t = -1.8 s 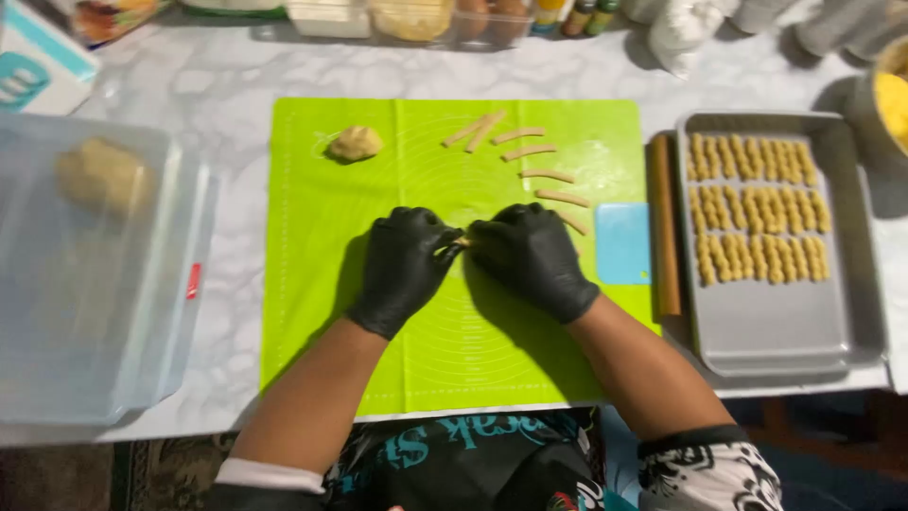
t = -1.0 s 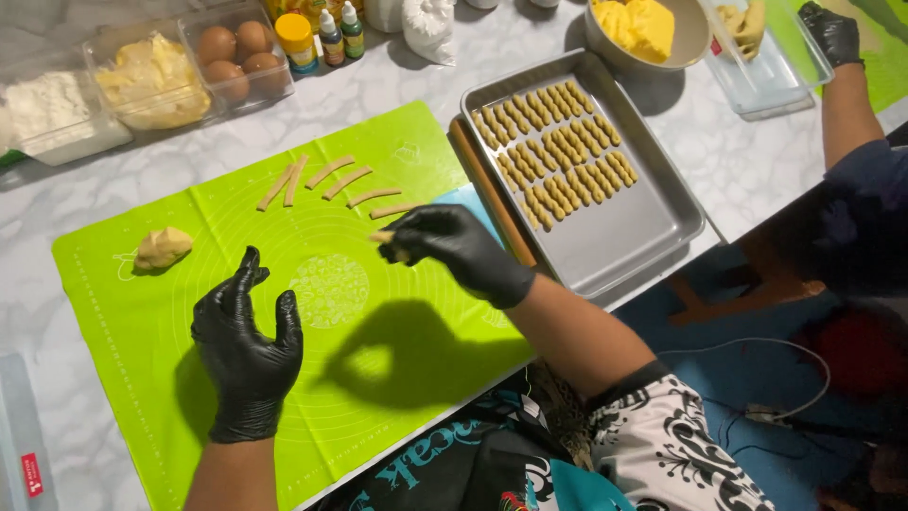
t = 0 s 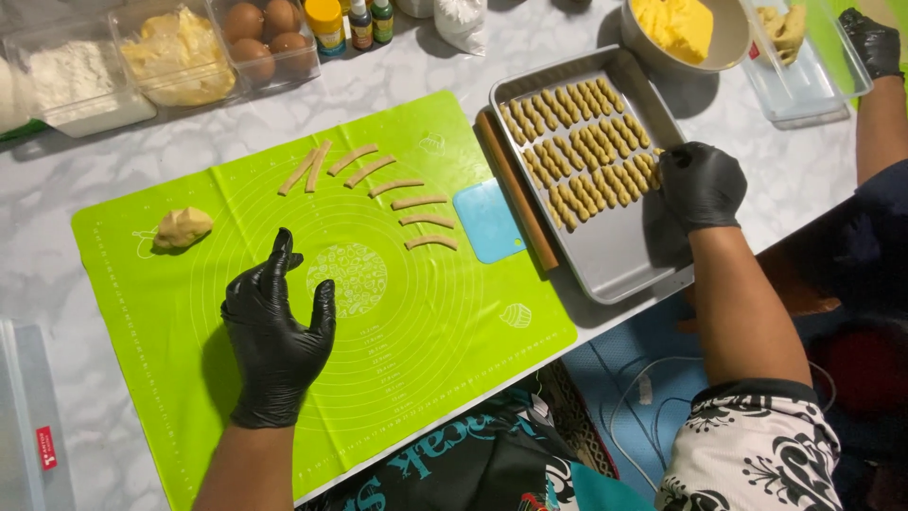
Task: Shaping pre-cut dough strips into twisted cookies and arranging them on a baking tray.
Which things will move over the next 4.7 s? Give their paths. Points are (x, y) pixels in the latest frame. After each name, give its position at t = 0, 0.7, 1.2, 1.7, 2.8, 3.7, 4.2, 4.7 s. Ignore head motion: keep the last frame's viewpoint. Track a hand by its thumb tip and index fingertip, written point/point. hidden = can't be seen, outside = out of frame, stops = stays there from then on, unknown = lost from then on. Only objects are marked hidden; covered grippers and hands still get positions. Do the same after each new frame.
dough strip: (431, 240) (431, 240) (431, 240) (431, 240) (431, 240) (391, 253) (333, 282) (329, 284)
left hand: (328, 284)/(295, 248) (329, 283)/(282, 235) (330, 283)/(280, 234) (329, 283)/(278, 232) (309, 304)/(312, 258) (318, 306)/(320, 265) (332, 295)/(330, 282) (316, 296)/(308, 285)
right hand: (666, 159)/(672, 156) (682, 160)/(669, 148) (675, 173)/(667, 162) (680, 168)/(664, 158) (502, 226)/(495, 218) (400, 257)/(399, 248) (343, 276)/(334, 268) (362, 277)/(356, 268)

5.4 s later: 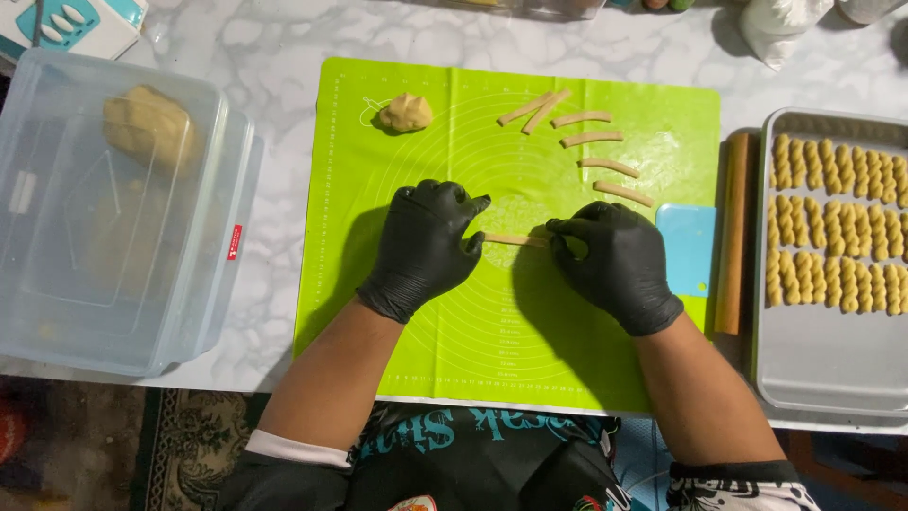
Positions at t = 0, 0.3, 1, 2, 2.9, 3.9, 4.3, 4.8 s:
left hand: (480, 237)/(481, 212) (488, 246)/(491, 230) (503, 241)/(497, 236) (507, 242)/(504, 238) (504, 239)/(503, 237) (486, 237)/(481, 236) (485, 235)/(481, 235) (509, 243)/(506, 242)
right hand: (554, 244)/(555, 235) (542, 248)/(539, 240) (510, 250)/(512, 242) (519, 244)/(526, 246) (525, 242)/(533, 246) (538, 250)/(546, 247) (553, 251)/(556, 247) (529, 250)/(533, 242)

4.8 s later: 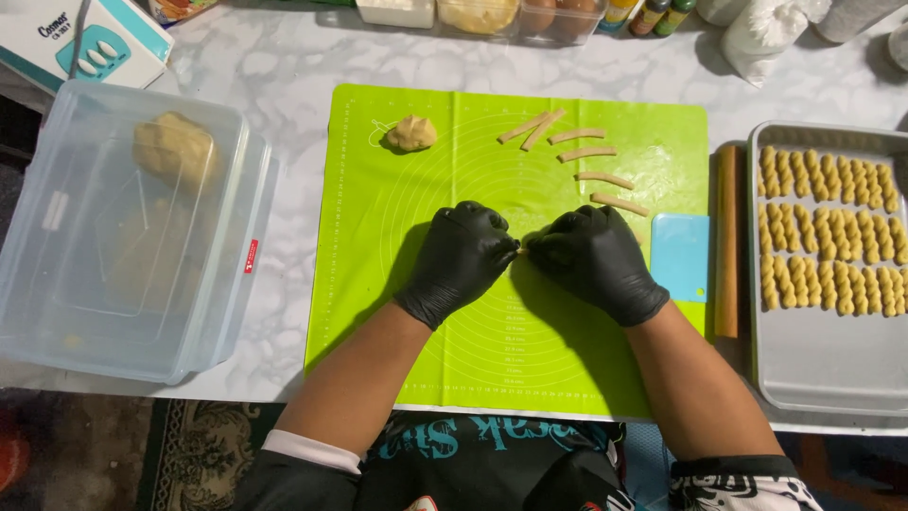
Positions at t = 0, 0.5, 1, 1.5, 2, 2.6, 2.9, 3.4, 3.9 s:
left hand: (512, 251)/(508, 250) (513, 251)/(509, 248) (505, 250)/(502, 245) (496, 253)/(494, 248) (489, 253)/(483, 248) (491, 248)/(482, 243) (480, 247)/(482, 239) (495, 253)/(496, 245) (508, 252)/(503, 249)
right hand: (530, 259)/(534, 251) (522, 260)/(529, 252) (530, 256)/(536, 253) (540, 261)/(543, 256) (554, 263)/(553, 254) (554, 258)/(554, 254) (551, 259)/(554, 255) (538, 260)/(543, 254) (519, 258)/(516, 247)

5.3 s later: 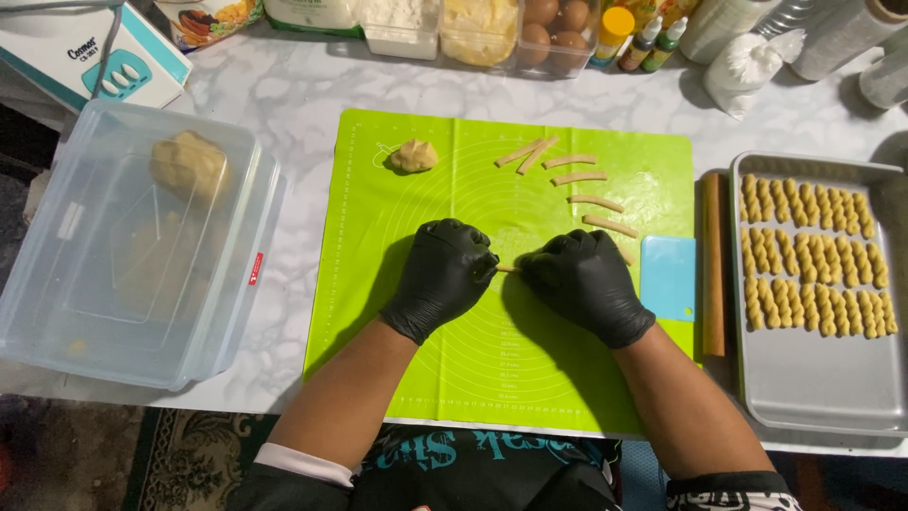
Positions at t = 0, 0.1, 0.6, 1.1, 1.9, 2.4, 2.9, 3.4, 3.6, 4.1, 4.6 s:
dough strip: (506, 268) (508, 267) (512, 268) (508, 260) (513, 251) (514, 279) (512, 280) (513, 285) (516, 274) (515, 289) (518, 290)
left hand: (491, 261)/(485, 264) (487, 260)/(481, 265) (480, 262)/(473, 271) (503, 260)/(490, 272) (495, 295)/(511, 241) (497, 334)/(511, 276) (493, 339)/(509, 283) (489, 334)/(504, 280) (493, 304)/(504, 246) (497, 354)/(512, 297) (497, 350)/(508, 292)
right hand: (522, 276)/(532, 271) (525, 274)/(535, 271) (547, 280)/(554, 273) (513, 276)/(519, 268) (524, 283)/(518, 255) (515, 347)/(518, 289) (522, 346)/(517, 293) (537, 338)/(527, 285) (542, 306)/(537, 251) (530, 365)/(520, 304) (539, 367)/(531, 304)

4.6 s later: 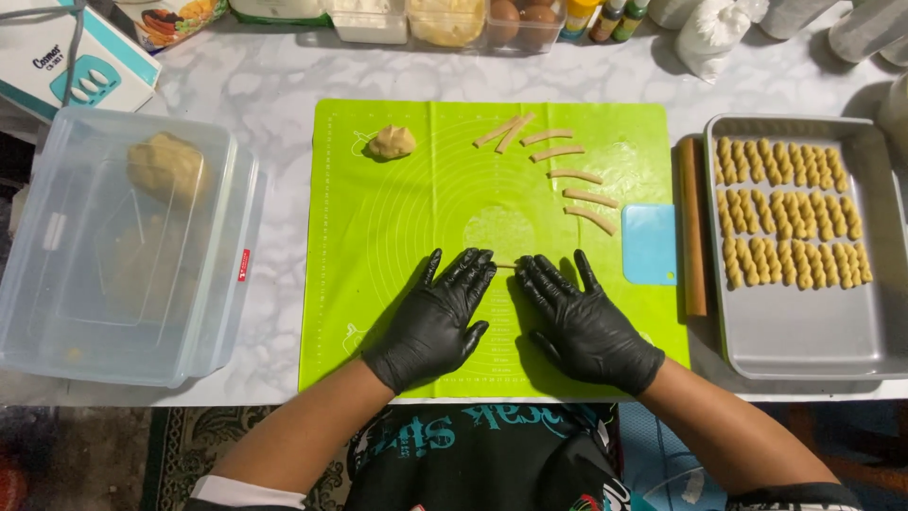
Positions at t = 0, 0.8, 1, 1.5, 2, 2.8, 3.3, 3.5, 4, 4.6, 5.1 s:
dough strip: (505, 265) (508, 246) (510, 251) (510, 253) (508, 255) (512, 257) (513, 257) (514, 253) (506, 253) stops
left hand: (488, 325)/(495, 268) (496, 295)/(500, 241) (495, 305)/(501, 248) (494, 311)/(497, 252) (505, 302)/(509, 249) (498, 306)/(498, 249) (497, 314)/(497, 254) (472, 269)/(476, 205) (457, 258)/(463, 247) (452, 249)/(473, 212) (446, 289)/(467, 242)
right hand: (530, 339)/(519, 278) (525, 303)/(519, 244) (527, 320)/(520, 257) (524, 330)/(524, 265) (507, 312)/(510, 249) (517, 318)/(525, 253) (523, 315)/(531, 253) (551, 273)/(565, 204) (555, 255)/(560, 254) (564, 286)/(560, 272) (562, 288)/(552, 254)

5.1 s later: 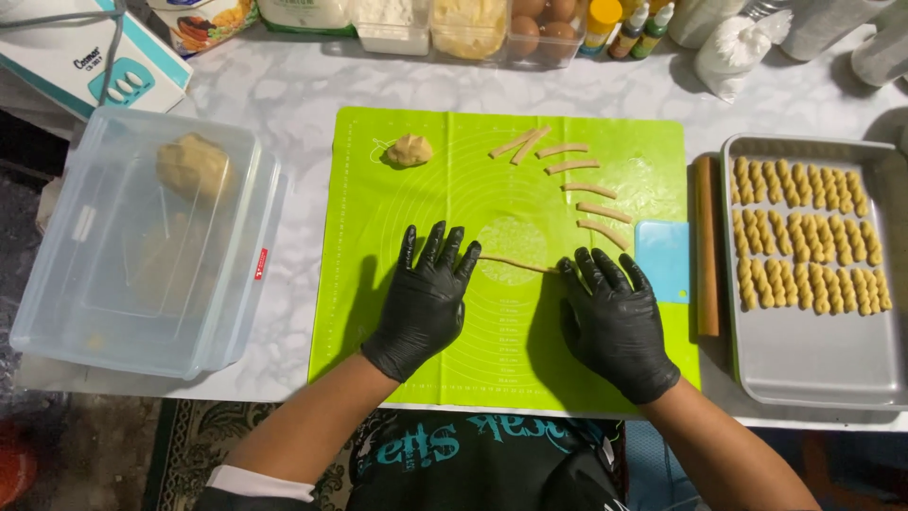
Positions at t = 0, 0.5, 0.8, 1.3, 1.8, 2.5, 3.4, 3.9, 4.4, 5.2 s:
left hand: (454, 298)/(477, 252) (464, 288)/(480, 241) (468, 293)/(476, 257) (475, 272)/(479, 261) (473, 268)/(476, 255) (476, 254)/(477, 250) (468, 276)/(484, 261) (471, 270)/(478, 266) (471, 265)/(477, 262) (474, 273)/(481, 263)
right hand: (570, 301)/(561, 267) (569, 306)/(558, 273) (569, 288)/(558, 252) (557, 275)/(548, 232) (563, 268)/(548, 225) (557, 270)/(555, 267) (569, 279)/(564, 272) (562, 262)/(561, 260) (559, 249)/(569, 256) (554, 268)/(566, 260)

